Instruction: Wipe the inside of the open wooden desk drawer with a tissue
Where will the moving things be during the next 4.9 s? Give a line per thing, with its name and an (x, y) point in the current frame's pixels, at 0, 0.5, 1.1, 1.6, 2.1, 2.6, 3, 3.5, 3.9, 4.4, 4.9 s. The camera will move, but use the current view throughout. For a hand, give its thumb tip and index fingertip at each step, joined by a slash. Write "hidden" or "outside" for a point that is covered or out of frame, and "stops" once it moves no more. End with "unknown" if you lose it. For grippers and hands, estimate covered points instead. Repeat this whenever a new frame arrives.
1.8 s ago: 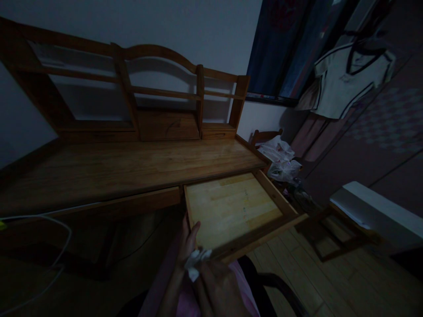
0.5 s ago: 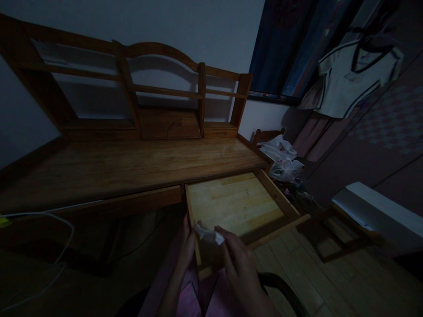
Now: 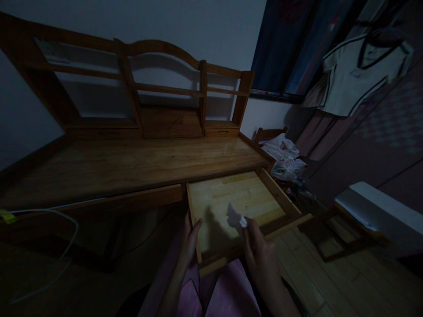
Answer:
white tissue: (236, 219) (202, 249) (195, 248) (192, 251) (190, 253) (191, 257) (190, 259) (188, 263) stops
right hand: (244, 233)/(237, 224) (217, 266)/(207, 256) (199, 264)/(192, 256) (193, 268)/(187, 263) (193, 267)/(184, 253) (195, 265)/(188, 258) (195, 266)/(187, 261) (191, 269)/(185, 263) (191, 269)/(185, 264) stops

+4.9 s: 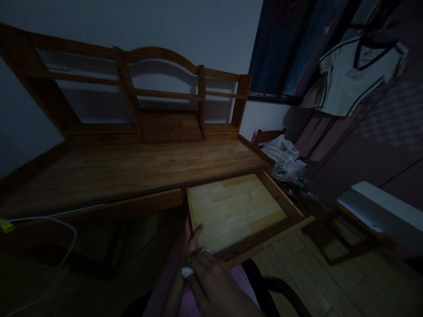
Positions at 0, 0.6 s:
white tissue: (187, 271) (196, 271)
right hand: (191, 277)/(185, 275) (202, 275)/(194, 273)

